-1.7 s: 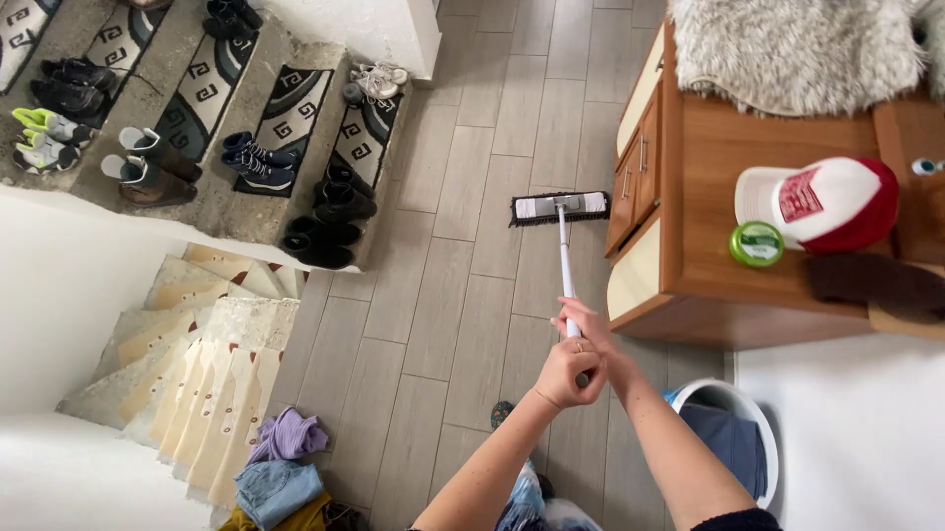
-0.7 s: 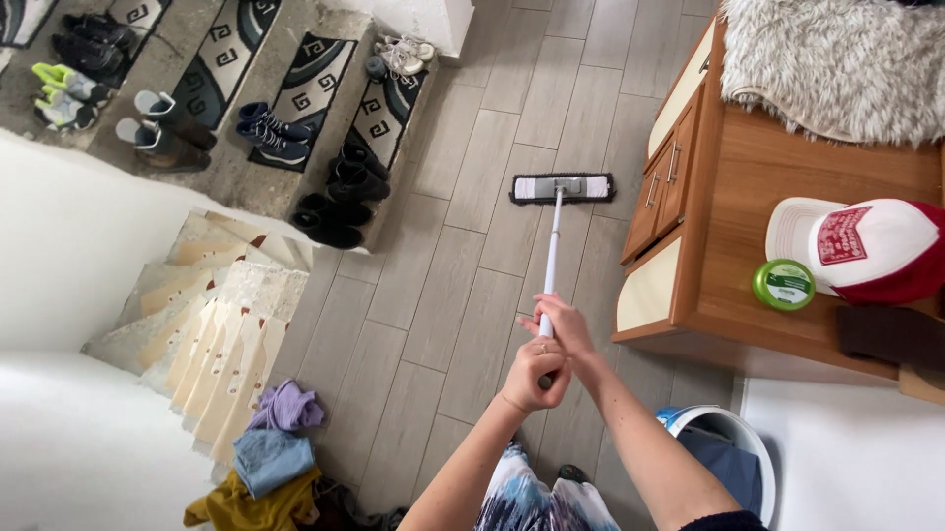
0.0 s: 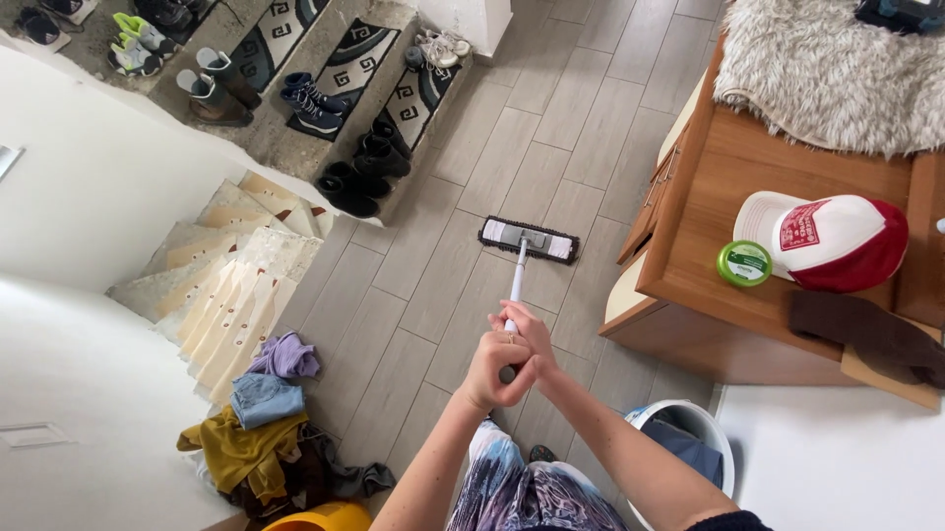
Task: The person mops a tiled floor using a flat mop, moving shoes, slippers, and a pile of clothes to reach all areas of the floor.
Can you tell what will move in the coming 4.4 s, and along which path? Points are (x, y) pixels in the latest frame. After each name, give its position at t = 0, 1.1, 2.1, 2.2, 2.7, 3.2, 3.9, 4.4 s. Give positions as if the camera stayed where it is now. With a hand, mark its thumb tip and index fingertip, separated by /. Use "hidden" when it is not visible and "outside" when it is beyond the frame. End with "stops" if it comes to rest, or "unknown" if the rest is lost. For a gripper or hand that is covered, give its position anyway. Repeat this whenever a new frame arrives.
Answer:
flat mop with white handle: (526, 242) (480, 80) (414, 178) (402, 192) (364, 174) (367, 90) (413, 7) outside
left hand: (538, 359)/(517, 379) (475, 199)/(464, 205) (385, 280)/(369, 302) (375, 292)/(359, 315) (321, 260)/(313, 287) (327, 177)/(319, 197) (388, 84)/(379, 101) (443, 26)/(434, 45)
right hand: (491, 315)/(504, 328) (466, 193)/(474, 196) (387, 269)/(400, 273) (380, 280)/(392, 284) (351, 257)/(364, 266) (359, 191)/(367, 195) (398, 107)/(406, 111) (443, 71)/(450, 75)

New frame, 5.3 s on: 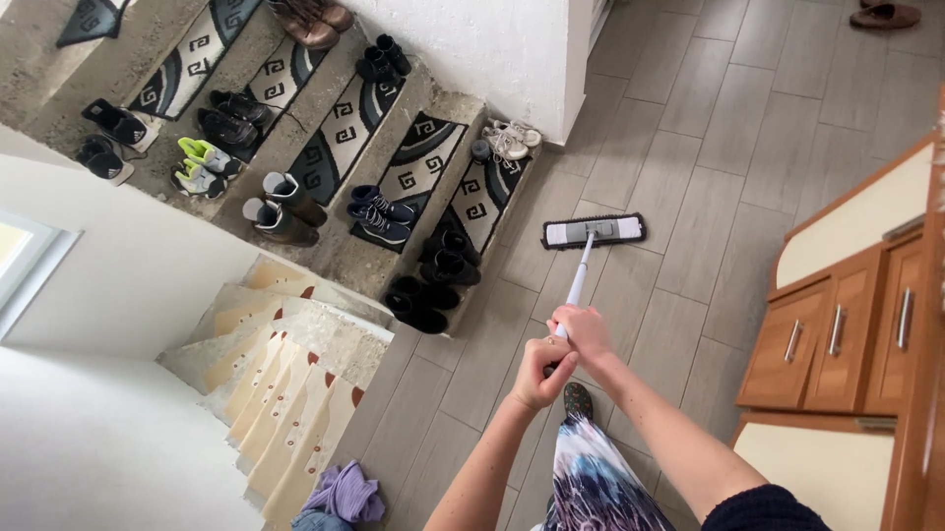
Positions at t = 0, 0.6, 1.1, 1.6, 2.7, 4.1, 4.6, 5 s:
flat mop with white handle: (592, 232) (618, 297) (647, 205) (676, 112) (707, 202) (799, 19) outside (808, 19)
left hand: (577, 351)/(556, 377) (583, 410)/(558, 435) (646, 317)/(627, 343) (742, 226)/(722, 247) (759, 321)/(731, 347) (838, 100)/(813, 125) (876, 81)/(853, 99) (890, 118)/(860, 136)
right hand: (547, 324)/(556, 330) (551, 365)/(556, 372) (594, 298)/(604, 306) (656, 229)/(666, 232) (661, 303)/(670, 309) (733, 149)/(744, 153) (775, 115)/(790, 118) (763, 156)/(770, 162)

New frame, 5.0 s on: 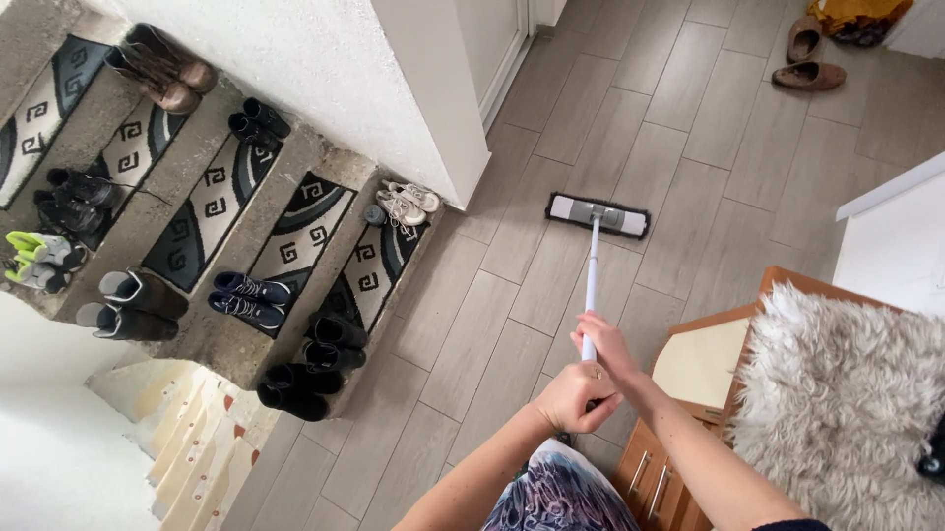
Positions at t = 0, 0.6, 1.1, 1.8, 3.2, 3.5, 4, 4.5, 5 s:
flat mop with white handle: (596, 217) (515, 294) (534, 215) (567, 59) (561, 49) (564, 24) outside outside outside
left hand: (619, 397)/(593, 408) (545, 464)/(523, 479) (570, 366)/(552, 383) (607, 184)/(591, 197) (587, 162)/(563, 177) (575, 120)/(554, 136) (603, 38)/(583, 56) outside/(605, 12) (634, 16)/(618, 33)
right hand: (570, 335)/(578, 341) (509, 389)/(518, 400) (531, 319)/(539, 327) (561, 187)/(569, 189) (549, 157)/(564, 155) (545, 131)/(559, 128) (557, 83)/(565, 91) (579, 62)/(575, 62) (587, 71)/(591, 72)

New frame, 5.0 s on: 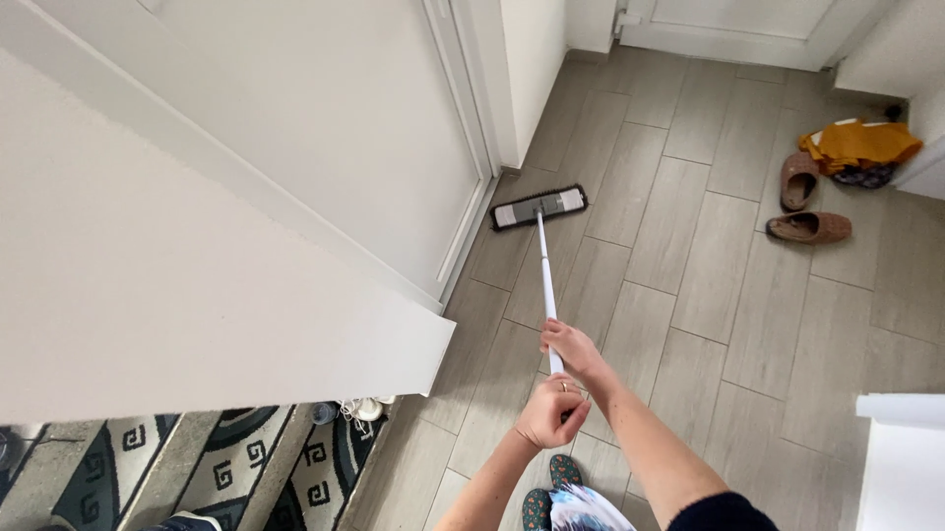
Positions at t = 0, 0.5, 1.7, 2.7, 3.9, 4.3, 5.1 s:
flat mop with white handle: (539, 208) (561, 324) (609, 239) (650, 107) (629, 197) (637, 112) outside
left hand: (588, 403)/(569, 419) (550, 507)/(515, 521) (621, 395)/(590, 410) (692, 265)/(675, 279) (671, 326)/(644, 335) (671, 235)/(645, 244) (672, 81)/(655, 91)
right hand: (547, 347)/(550, 352) (526, 410)/(532, 417) (570, 341)/(580, 343) (628, 244)/(634, 243) (611, 292)/(613, 290) (616, 233)/(617, 228) (624, 121)/(618, 114)

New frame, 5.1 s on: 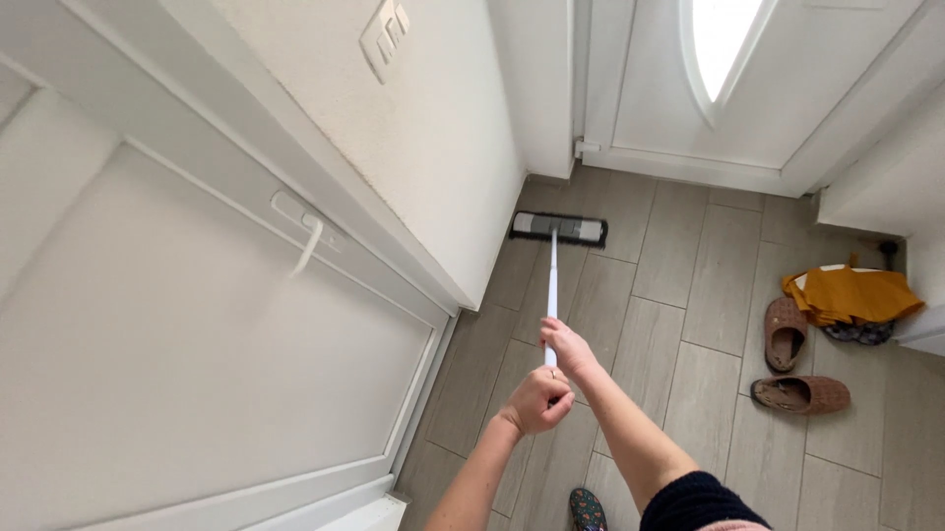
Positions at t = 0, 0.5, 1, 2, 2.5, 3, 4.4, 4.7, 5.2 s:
flat mop with white handle: (557, 230) (561, 195) (578, 251) (637, 396) (670, 249) (703, 158) (730, 411) (753, 396) (806, 253)
left hand: (571, 398)/(552, 408) (581, 348)/(569, 363) (601, 432)/(586, 456) outside (655, 420)/(631, 429) (722, 314)/(699, 329) outside outside (829, 456)/(790, 464)
right hand: (551, 354)/(543, 347) (565, 328)/(555, 315) (575, 375)/(569, 380) (587, 483)/(575, 476) (618, 356)/(626, 362) (659, 296)/(661, 292) (669, 512)/(656, 508) (689, 483)/(680, 487) (744, 380)/(741, 379)

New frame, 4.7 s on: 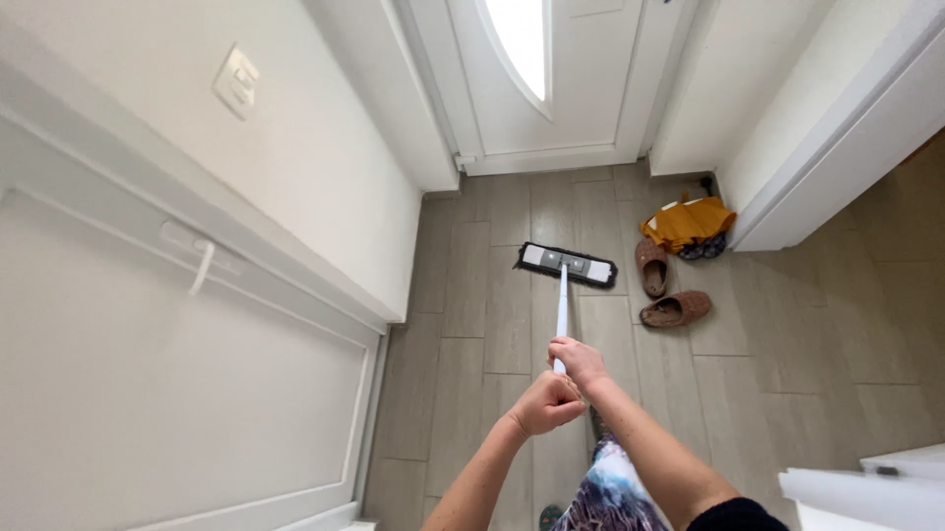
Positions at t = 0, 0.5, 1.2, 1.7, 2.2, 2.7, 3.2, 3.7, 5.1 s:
flat mop with white handle: (565, 265) (592, 172) (613, 110) (612, 153) (587, 281) (585, 334) (591, 249) (592, 237) (610, 530)
left hand: (578, 405)/(554, 414) (623, 291)/(604, 306) (653, 206)/(641, 223) (640, 282)/(625, 297) (599, 456)/(577, 474) (592, 513)/outside (628, 435)/(611, 452) (632, 409)/(617, 431) outside
right hand: (559, 357)/(556, 364) (591, 281)/(588, 280) (614, 220)/(613, 219) (591, 281)/(607, 278) (551, 404)/(569, 404) (548, 434)/(560, 443) (583, 383)/(581, 378) (581, 372)/(588, 367) outside

